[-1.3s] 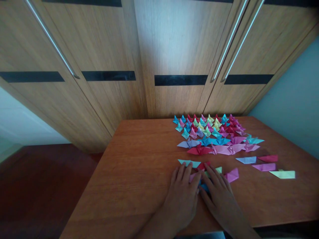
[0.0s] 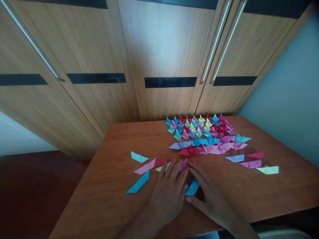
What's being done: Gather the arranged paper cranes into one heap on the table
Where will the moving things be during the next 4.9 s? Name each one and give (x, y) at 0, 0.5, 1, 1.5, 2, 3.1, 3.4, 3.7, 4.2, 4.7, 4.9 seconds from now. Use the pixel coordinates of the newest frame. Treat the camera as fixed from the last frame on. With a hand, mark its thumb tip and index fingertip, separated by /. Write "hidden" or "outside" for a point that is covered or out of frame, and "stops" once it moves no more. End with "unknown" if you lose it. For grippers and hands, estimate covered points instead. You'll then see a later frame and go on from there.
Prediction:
mint folded paper boat: (139, 157) (139, 157) (139, 157) (125, 149) (116, 143) (118, 138) stops
light pink folded paper boat: (145, 167) (145, 167) (143, 169) (135, 150) hidden (126, 142) (126, 142) (126, 142) hidden hidden hidden
blue folded paper boat: (193, 188) (194, 180) (158, 170) (141, 154) (134, 146) (135, 139) (135, 139) (135, 139) hidden hidden hidden
red folded paper boat: (161, 162) (161, 162) (161, 160) (144, 147) hidden (132, 134) (132, 134) (132, 134) hidden hidden hidden
pale green folded paper boat: (162, 168) (166, 167) (169, 164) (152, 150) (144, 134) (144, 134) (144, 134) (144, 134) hidden hidden hidden
pink folded paper boat: (183, 165) (179, 166) (179, 166) (169, 167) (140, 140) (144, 141) (144, 141) (144, 141) hidden hidden hidden
lavender folded paper boat: (235, 158) (235, 158) (226, 159) (168, 179) (144, 143) (146, 145) stops
red folded paper boat: (255, 155) (246, 157) (238, 158) (180, 170) hidden (152, 155) stops
magenta folded paper boat: (252, 164) (229, 173) (205, 182) (182, 191) hidden (150, 170) stops
yellow folded paper boat: (269, 170) (259, 168) (252, 167) (191, 171) (159, 139) (157, 160) stops
bunch of blue, red and pink paper cranes: (196, 147) (196, 147) (196, 147) (196, 147) (196, 147) (196, 147) (199, 146) (191, 148) (134, 144) (128, 147) (128, 147)
left hand: (184, 185)/(190, 169) (201, 198)/(202, 185) (161, 191)/(166, 174) (146, 169)/(148, 157) (139, 150)/(138, 141) (193, 160)/(188, 137) (194, 156)/(193, 145) (184, 155)/(186, 146) (126, 151)/(128, 139) (129, 160)/(127, 145) (130, 160)/(129, 146)

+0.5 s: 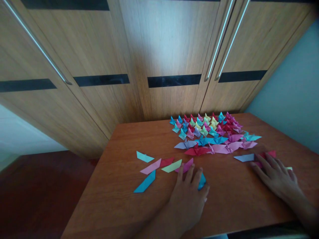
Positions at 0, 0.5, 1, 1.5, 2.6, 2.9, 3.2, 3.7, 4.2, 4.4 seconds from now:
mint folded paper boat: (145, 157) (145, 157) (131, 149) (122, 143) (124, 138) stops
light pink folded paper boat: (151, 167) (149, 168) (141, 150) hidden (132, 142) (132, 142) (132, 142) hidden hidden hidden
blue folded paper boat: (202, 181) (165, 170) (147, 154) (140, 146) (141, 139) (141, 139) (141, 139) hidden hidden hidden
red folded paper boat: (167, 162) (167, 160) (149, 147) hidden (137, 134) (137, 134) (137, 134) hidden hidden hidden
pale green folded paper boat: (172, 167) (175, 164) (158, 150) (149, 134) (149, 134) (149, 134) (149, 134) hidden hidden hidden
pink folded paper boat: (186, 166) (186, 166) (175, 167) (146, 140) (149, 141) (149, 141) (149, 141) hidden hidden hidden
lavender folded paper boat: (245, 157) (235, 159) (175, 179) (149, 143) (152, 144) stops
red folded paper boat: (256, 157) (248, 158) (186, 170) hidden (158, 155) stops
magenta folded paper boat: (237, 174) (213, 183) (189, 191) hidden (156, 169) stops
yellow folded paper boat: (272, 170) (264, 167) (199, 171) (164, 138) (163, 160) stops
bunch of blue, red and pink paper cranes: (201, 146) (201, 146) (201, 146) (201, 146) (201, 146) (205, 146) (198, 148) (139, 144) (134, 147) (134, 147)
left hand: (210, 199)/(210, 186) (168, 191)/(172, 174) (152, 169)/(154, 156) (145, 150)/(143, 140) (200, 160)/(194, 136) (201, 156)/(200, 144) (190, 154)/(192, 145) (132, 151)/(134, 140) (135, 160)/(133, 145) (136, 160)/(135, 146)

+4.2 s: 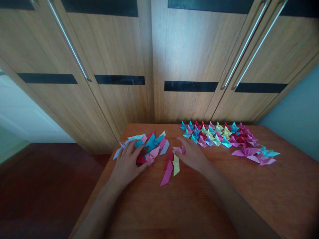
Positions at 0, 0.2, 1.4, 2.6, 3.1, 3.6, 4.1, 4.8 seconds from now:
bunch of blue, red and pink paper cranes: (148, 148) (148, 147) (147, 143) (144, 141) (143, 136) stops
bunch of magenta and mint paper cranes: (258, 152) (258, 152) (258, 152) (258, 152) (258, 152) (253, 152) (239, 156) (152, 156)
light pink paper crane: (263, 160) (263, 160) (263, 160) (263, 160) (263, 160) (254, 164) (244, 168) (251, 171)
left hand: (147, 162)/(146, 145) (147, 161)/(148, 147) (144, 133)/(145, 126) (125, 140)/(125, 134) (123, 138)/(124, 129) (158, 144)/(164, 138) (166, 159)/(173, 155) (153, 158)/(150, 145)
right hand: (175, 151)/(176, 139) (179, 153)/(176, 144) (154, 140)/(152, 129) (161, 139)/(156, 137) (186, 137)/(183, 129) (249, 147)/(245, 144) (244, 155)/(239, 151) (151, 155)/(145, 144)

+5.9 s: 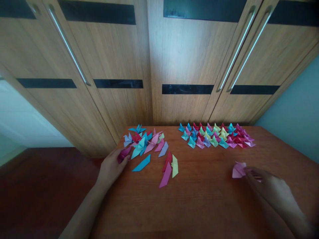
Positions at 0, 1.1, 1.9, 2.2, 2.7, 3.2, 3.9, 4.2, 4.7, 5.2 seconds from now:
bunch of small multicoloured origami: (200, 138) (200, 138) (199, 141) (196, 150) (178, 164) (170, 171) (169, 163) (169, 179) stops
bunch of small blue, red and green origami: hidden (195, 128) (195, 128) (195, 128) (195, 128) (195, 128) (195, 128) (192, 130) (188, 131) (186, 148)
left hand: (129, 156)/(128, 149) (140, 152)/(140, 142) unknown
right hand: (248, 173)/(246, 172) (171, 129)/(168, 125) (198, 139)/(198, 132) (196, 142)/(194, 138) (178, 144)/(174, 141) (186, 161)/(181, 148) (192, 164)/(183, 153) (195, 127)/(195, 123) (189, 127)/(189, 126) (188, 146)/(185, 142)

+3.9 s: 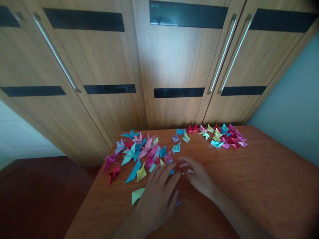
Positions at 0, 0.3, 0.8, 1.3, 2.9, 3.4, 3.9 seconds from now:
bunch of small multicoloured origami: (162, 169) (162, 187) (162, 187) (162, 187) (154, 180) stops
bunch of small blue, red and green origami: (185, 134) (185, 133) (182, 135) (180, 152) (154, 162) stops
bunch of small magenta, red and blue origami: (229, 137) (229, 137) (229, 137) (229, 137) (229, 137) (228, 137) (222, 139)
left hand: (173, 190)/(183, 175) (180, 160)/(180, 142) (188, 143)/(185, 134) (179, 164)/(182, 156) (171, 199)/(183, 186) (198, 227)/(206, 213) (190, 200)/(198, 184)
right hand: (186, 169)/(177, 158) (189, 130)/(189, 126) (183, 130)/(183, 129) (182, 150)/(179, 146) (176, 199)/(166, 171) (223, 137)/(225, 131) (213, 143)/(213, 140)

